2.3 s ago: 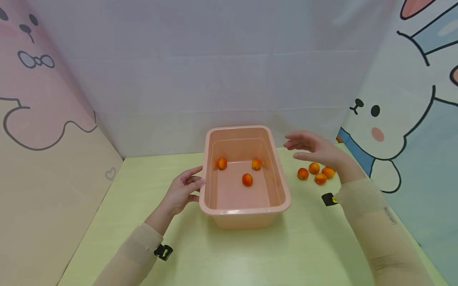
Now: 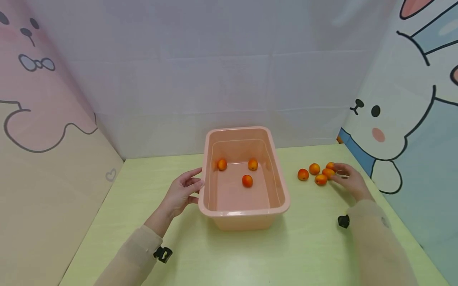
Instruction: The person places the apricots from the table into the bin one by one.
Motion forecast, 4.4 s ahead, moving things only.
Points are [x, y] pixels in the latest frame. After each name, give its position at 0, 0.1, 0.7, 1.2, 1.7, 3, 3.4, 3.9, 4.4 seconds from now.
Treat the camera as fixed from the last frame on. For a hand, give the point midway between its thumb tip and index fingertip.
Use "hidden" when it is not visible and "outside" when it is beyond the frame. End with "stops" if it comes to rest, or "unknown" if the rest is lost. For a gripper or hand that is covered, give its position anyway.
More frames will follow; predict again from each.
orange-red apricot: [328, 173] [329, 173] [328, 173] [334, 172] [333, 158] [266, 128] [234, 126] [219, 136] [217, 153]
right hand: [330, 169] [329, 170] [327, 172] [333, 171] [334, 158] [268, 127] [238, 127] [222, 136] [220, 155]

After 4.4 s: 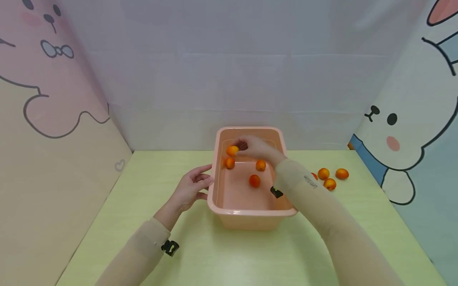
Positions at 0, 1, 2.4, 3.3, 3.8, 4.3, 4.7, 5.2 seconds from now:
orange-red apricot: [233, 150] [232, 167] [250, 182] stops
right hand: [230, 153] [229, 167] [226, 165] [245, 143] [277, 147] [311, 158] [327, 170] [329, 177]

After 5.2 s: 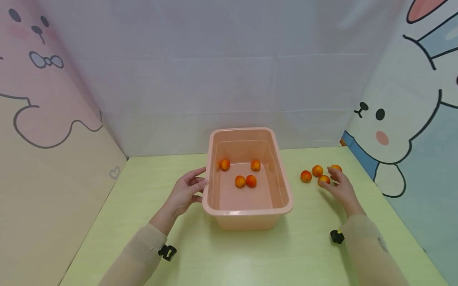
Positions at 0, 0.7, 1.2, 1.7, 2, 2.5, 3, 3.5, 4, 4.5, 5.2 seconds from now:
orange-red apricot: [324, 181] [324, 181] [325, 174] [314, 163] [298, 152] [265, 135] [240, 130] [226, 147] [227, 153] [224, 162] [224, 169]
right hand: [322, 174] [323, 178] [325, 173] [313, 161] [298, 151] [266, 135] [240, 130] [225, 148] [224, 154] [221, 163] [220, 172]

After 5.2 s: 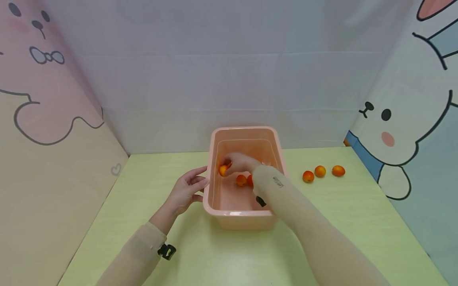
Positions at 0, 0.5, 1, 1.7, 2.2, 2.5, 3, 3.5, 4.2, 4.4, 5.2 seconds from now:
orange-red apricot: [224, 170] [231, 181] stops
right hand: [221, 172] [222, 168] [219, 152] [239, 137] [282, 135] [308, 145] [338, 158] [340, 164] [339, 166] [339, 167] [339, 173]

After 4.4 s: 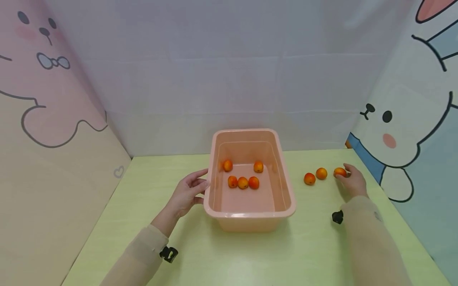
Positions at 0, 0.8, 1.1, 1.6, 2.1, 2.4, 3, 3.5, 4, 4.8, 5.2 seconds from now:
orange-red apricot: [340, 172] [341, 177] [333, 172] [317, 153] [266, 136] [241, 128] [230, 146] [227, 160] [224, 177] [230, 169] [227, 171]
right hand: [340, 169] [341, 175] [335, 171] [318, 154] [275, 139] [248, 130] [233, 147] [229, 163] [224, 179] [228, 171] [227, 174]

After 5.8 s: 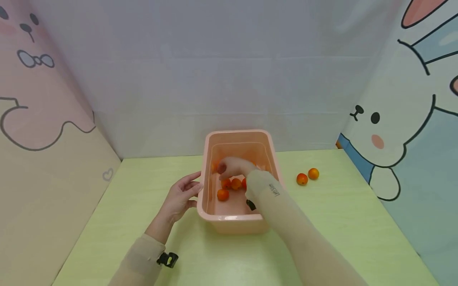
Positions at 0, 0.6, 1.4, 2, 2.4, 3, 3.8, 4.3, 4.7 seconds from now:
orange-red apricot: [302, 180] [302, 180] [302, 180] [302, 179] [302, 180] [297, 166] [272, 124] [237, 126] [224, 140]
right hand: [217, 176] [226, 155] [291, 163] [298, 174] [300, 177] [297, 165] [272, 124] [236, 126] [223, 141]

